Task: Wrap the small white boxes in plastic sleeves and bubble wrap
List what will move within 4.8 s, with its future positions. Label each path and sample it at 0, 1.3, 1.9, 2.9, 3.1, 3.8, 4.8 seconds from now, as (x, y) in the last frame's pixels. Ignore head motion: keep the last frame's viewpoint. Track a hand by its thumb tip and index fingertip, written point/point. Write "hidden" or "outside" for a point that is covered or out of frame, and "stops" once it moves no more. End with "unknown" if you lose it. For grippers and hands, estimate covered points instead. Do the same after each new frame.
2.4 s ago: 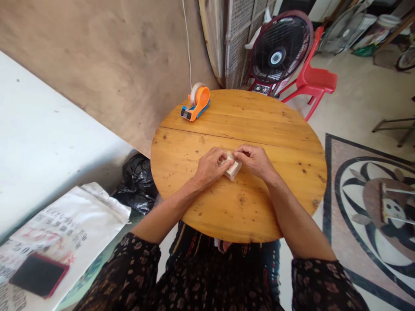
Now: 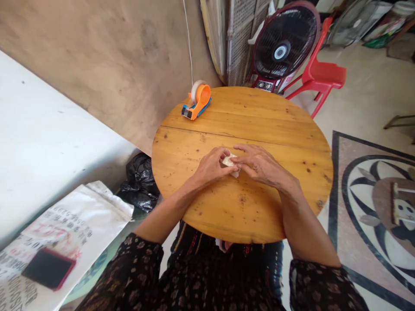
small white box with red logo: (231, 163) (232, 162) (235, 162) (234, 155) stops
translucent pinkish bubble wrap sheet: (232, 165) (233, 164) (234, 164) (232, 156) stops
left hand: (236, 168)/(230, 157) (234, 167)/(230, 158) (227, 163)/(226, 156) (225, 157)/(222, 144) (227, 158)/(224, 144) (228, 156)/(226, 145) (228, 155)/(228, 148)
right hand: (240, 164)/(230, 163) (238, 162)/(233, 158) (237, 173)/(234, 145) (237, 163)/(232, 141) (236, 167)/(235, 140) (240, 163)/(236, 140) (240, 162)/(237, 140)

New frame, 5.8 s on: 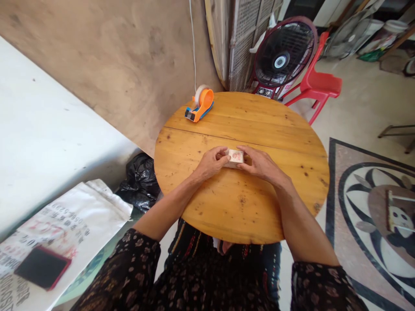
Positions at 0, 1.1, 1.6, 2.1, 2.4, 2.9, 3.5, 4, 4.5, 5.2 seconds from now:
left hand: (229, 157)/(229, 149) (229, 158)/(231, 152) (230, 158)/(231, 154) (227, 156)/(228, 154) (227, 156)/(227, 151) (229, 157)/(232, 156) (228, 156)/(231, 156) (228, 157)/(229, 154) (228, 157)/(230, 156) (222, 152)/(223, 152)

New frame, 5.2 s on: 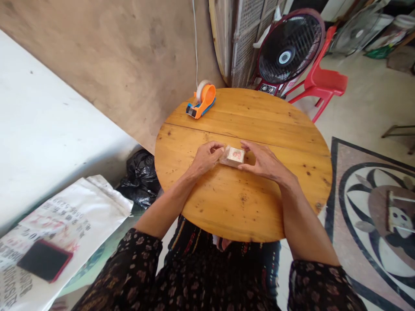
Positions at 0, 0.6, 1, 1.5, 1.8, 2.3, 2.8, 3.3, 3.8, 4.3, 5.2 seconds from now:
left hand: (223, 149)/(224, 149) (226, 154)/(227, 157) (223, 152)/(227, 151) (224, 156)/(227, 160) (226, 158)/(228, 163) (223, 158)/(230, 157) (224, 153)/(229, 151) (237, 158)/(235, 149) (226, 154)/(223, 143) (232, 158)/(230, 158) (231, 166)/(229, 147)
right hand: (238, 166)/(239, 141) (237, 166)/(234, 150) (262, 133)/(253, 130) (235, 164)/(242, 148) (235, 166)/(243, 149) (240, 172)/(245, 152) (242, 169)/(249, 151) (236, 170)/(246, 151) (249, 167)/(256, 153) (236, 170)/(242, 146) (235, 172)/(240, 149)

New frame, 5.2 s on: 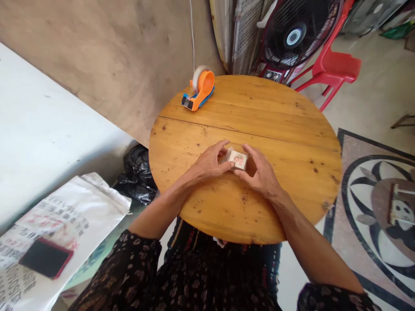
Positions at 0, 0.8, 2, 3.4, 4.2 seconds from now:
small white box with red logo: (238, 162) (237, 163) (237, 170) (238, 169) (238, 165)
translucent pinkish bubble wrap sheet: (236, 162) (237, 164) (241, 162) (248, 153) (242, 155)
left hand: (231, 164)/(230, 143) (234, 163)/(232, 153) (238, 177)/(239, 140) (240, 164)/(241, 142) (221, 152)/(225, 144)
right hand: (236, 171)/(242, 145) (240, 155)/(237, 157) (259, 128)/(260, 132) (259, 105)/(261, 110) (271, 123)/(267, 126)

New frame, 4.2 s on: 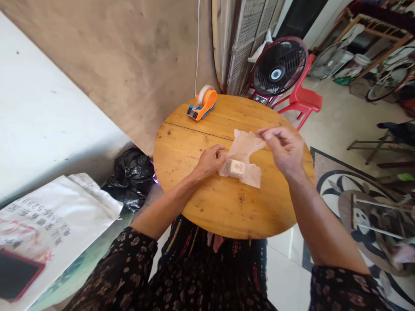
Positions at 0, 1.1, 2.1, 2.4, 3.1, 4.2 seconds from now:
translucent pinkish bubble wrap sheet: (243, 159) (240, 162) (232, 165) stops
left hand: (222, 157)/(226, 151) (217, 148)/(224, 144) (218, 188)/(214, 166) (217, 186)/(214, 170) stops
right hand: (267, 134)/(263, 136) (254, 162)/(253, 171) (247, 170)/(242, 157) (246, 169)/(239, 157) (246, 166)/(240, 159) (248, 166)/(248, 148)

